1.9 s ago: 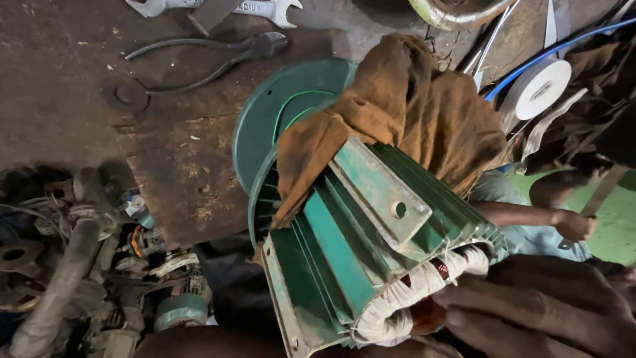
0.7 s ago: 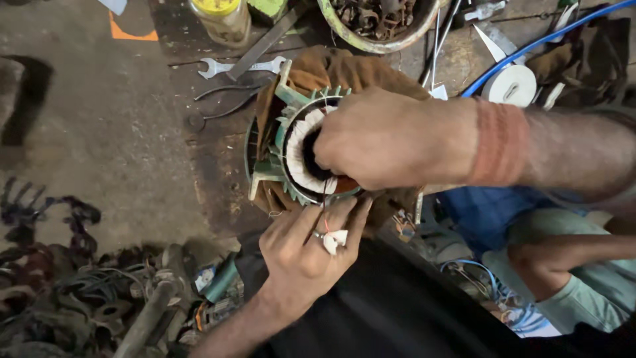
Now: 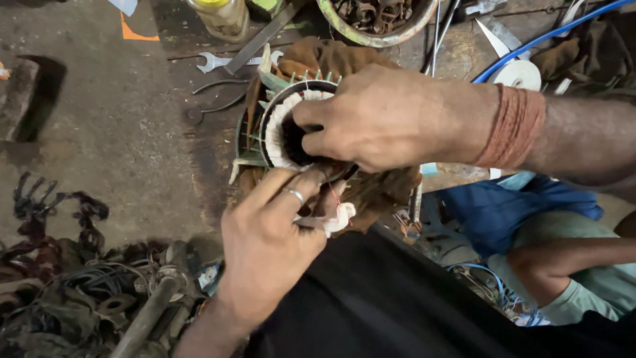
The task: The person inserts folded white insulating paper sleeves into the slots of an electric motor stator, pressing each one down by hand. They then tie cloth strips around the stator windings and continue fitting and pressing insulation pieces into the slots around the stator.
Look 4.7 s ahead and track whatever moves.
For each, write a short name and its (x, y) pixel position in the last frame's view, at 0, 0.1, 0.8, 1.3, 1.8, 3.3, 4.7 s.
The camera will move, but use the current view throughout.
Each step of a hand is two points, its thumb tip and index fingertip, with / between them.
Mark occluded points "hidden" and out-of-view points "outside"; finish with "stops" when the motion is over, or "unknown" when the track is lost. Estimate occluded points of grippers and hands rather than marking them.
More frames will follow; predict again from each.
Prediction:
white cloth tape strip: (336, 219) (336, 214) (327, 200) (328, 203) (320, 196) (315, 168) (301, 191)
left hand: (334, 197)/(320, 175) (336, 194)/(324, 175) (332, 193)/(318, 179) (339, 183)/(322, 176) (341, 183)/(316, 175) (351, 171)/(334, 175) (318, 185)/(312, 172)
right hand: (353, 155)/(327, 143) (355, 155)/(328, 142) (335, 160)/(325, 143) (355, 152)/(340, 146) (347, 155)/(331, 140) (331, 130)/(315, 119) (361, 185)/(344, 163)

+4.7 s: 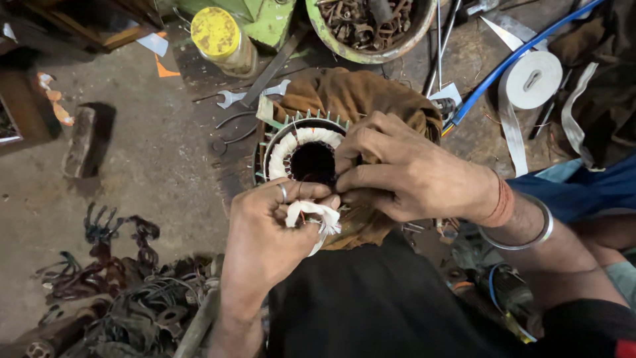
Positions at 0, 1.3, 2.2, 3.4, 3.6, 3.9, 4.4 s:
green motor stator: (306, 154) (306, 154) (306, 154) (306, 154) (306, 154) (306, 154) (292, 158)
white cloth tape strip: (313, 215) (310, 206) (333, 193) (344, 211) (344, 212) (343, 231) (367, 203)
copper wire needle: hidden (408, 244) (404, 270) (384, 295) (378, 296) (386, 334) (396, 273)
left hand: (328, 208)/(322, 196) (334, 203)/(302, 184) (283, 239)/(294, 181) (326, 226)/(320, 208) (318, 209)/(321, 198) (321, 208)/(322, 190) (322, 231)/(319, 229)
right hand: (368, 205)/(349, 188) (479, 289)/(448, 260) (351, 222)/(356, 191) (354, 237)/(368, 228) (351, 242)/(365, 236) (350, 265)/(362, 259) (376, 235)/(378, 223)

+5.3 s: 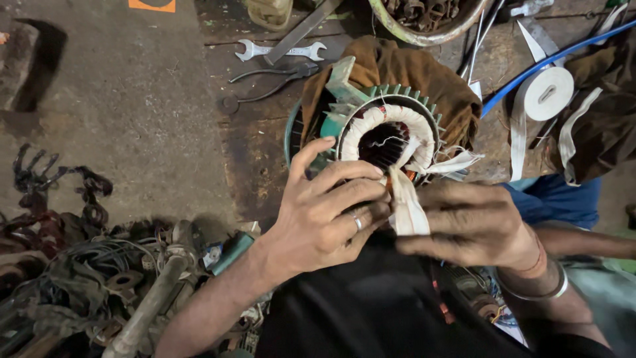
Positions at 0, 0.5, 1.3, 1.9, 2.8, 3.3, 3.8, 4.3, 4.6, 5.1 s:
green motor stator: (386, 135) (384, 139) (380, 134) (376, 128) (384, 135) (382, 148) (371, 139) (372, 143) (374, 141) (377, 146)
white cloth tape strip: (405, 206) (407, 194) (388, 171) (371, 146) (374, 151) (379, 165) (424, 234) (405, 207) (397, 207) (401, 235)
copper wire needle: (437, 290) (447, 272) (441, 266) (447, 261) hidden hidden hidden hidden hidden hidden
left hand: (375, 219)/(377, 214) (385, 220)/(388, 203) (369, 195)/(373, 184) (378, 203)/(381, 184) (392, 200)/(384, 182) (397, 206)/(387, 186) (389, 203)/(379, 185) (382, 203)/(375, 183) (391, 200)/(380, 179) (392, 200)/(382, 190)
right hand: (411, 246)/(414, 224) (415, 220)/(420, 199) (401, 183)/(410, 162) (393, 159)/(415, 120) (477, 216)/(446, 225) (461, 222)/(451, 253) (431, 274)/(452, 301) (408, 228)/(416, 216) (400, 224)/(393, 224) (401, 259)/(421, 278)

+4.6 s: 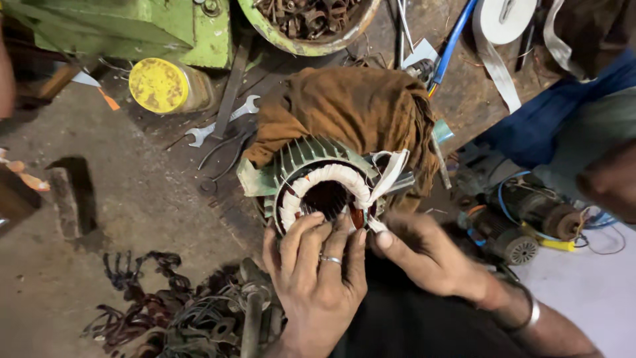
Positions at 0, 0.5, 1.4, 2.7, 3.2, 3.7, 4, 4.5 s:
green motor stator: (320, 187) (329, 186) (361, 185) (361, 185) (325, 180) (322, 184) stops
white cloth tape strip: (377, 226) (396, 245) (400, 258) (402, 241) (369, 265) (382, 268) (375, 272) (371, 306)
left hand: (361, 232)/(342, 217) (364, 230)/(350, 226) (396, 162)/(357, 141) (376, 254)/(340, 216) (341, 227)/(327, 204) (362, 252)/(355, 237) (348, 277)/(362, 269) (360, 270)/(358, 270)
right hand: (386, 241)/(385, 237) (405, 267)/(433, 275) (409, 278)/(406, 265) (439, 278)/(420, 276) (393, 309)/(385, 307) (403, 311)/(390, 311) (413, 301)/(405, 308) (393, 356)/(381, 313)

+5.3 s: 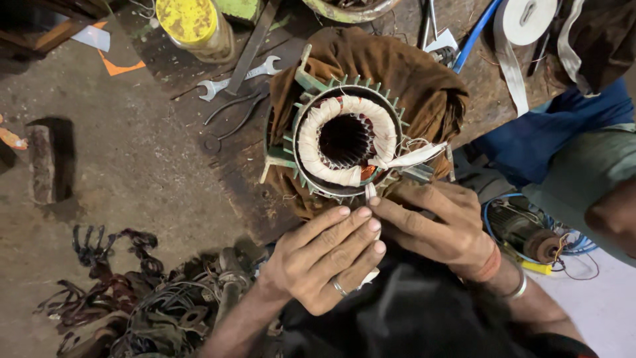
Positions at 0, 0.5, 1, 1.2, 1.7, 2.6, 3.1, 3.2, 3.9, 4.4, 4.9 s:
white cloth tape strip: (373, 234) (383, 235) (368, 231) (366, 232) (365, 237) (388, 240) (412, 241) (421, 237) (422, 234) (430, 246) (444, 264)
copper wire needle: hidden hidden hidden hidden hidden hidden (396, 270) (424, 267) (405, 278) (452, 314) (506, 357)
left hand: (370, 254)/(377, 241) (368, 203)/(375, 193) (354, 213)/(362, 207) (352, 214)/(363, 208) (363, 207)/(366, 210) (373, 217)/(390, 208) (384, 221)/(396, 213) (393, 223)/(406, 214) (403, 235)/(411, 233) (400, 243)/(408, 238) (389, 250)/(408, 238)
right hand: (390, 220)/(381, 200) (398, 208)/(398, 207) (387, 202)/(391, 200) (381, 205)/(379, 197) (390, 193)/(388, 189) (410, 283)/(409, 253) (445, 261)/(445, 245) (462, 256)/(459, 242) (451, 244)/(444, 240) (470, 252)/(458, 251) (517, 292)/(511, 281)

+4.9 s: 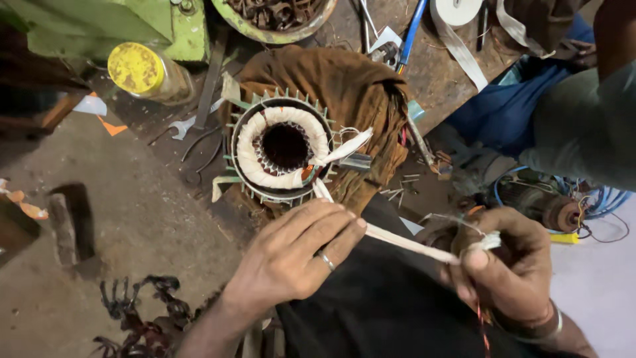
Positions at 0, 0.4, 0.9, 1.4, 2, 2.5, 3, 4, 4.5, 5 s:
white cloth tape strip: (402, 242) (369, 272) (395, 222) (396, 217) (396, 255) (352, 266) (350, 263) (326, 238) (324, 218) (329, 214)
copper wire needle: (482, 323) (433, 334) (465, 229) (445, 166) (468, 192) hidden hidden hidden (398, 260) (445, 130)
left hand: (347, 239)/(357, 223) (354, 224)/(350, 224) (358, 220)/(355, 218) (352, 234)/(370, 219) (340, 237)/(345, 212) (357, 259)/(349, 254) (350, 232)/(340, 227) (393, 347)/(378, 291) (383, 283)/(372, 276) (394, 291)/(382, 276)
right hand: (481, 256)/(475, 246) (435, 306)/(417, 264) (474, 223)/(459, 215) (443, 188)/(441, 207) (456, 262)/(461, 258) (418, 341)/(409, 334) outside/(413, 352) (422, 330)/(415, 302) (522, 195)/(512, 209) (431, 235)/(419, 229)

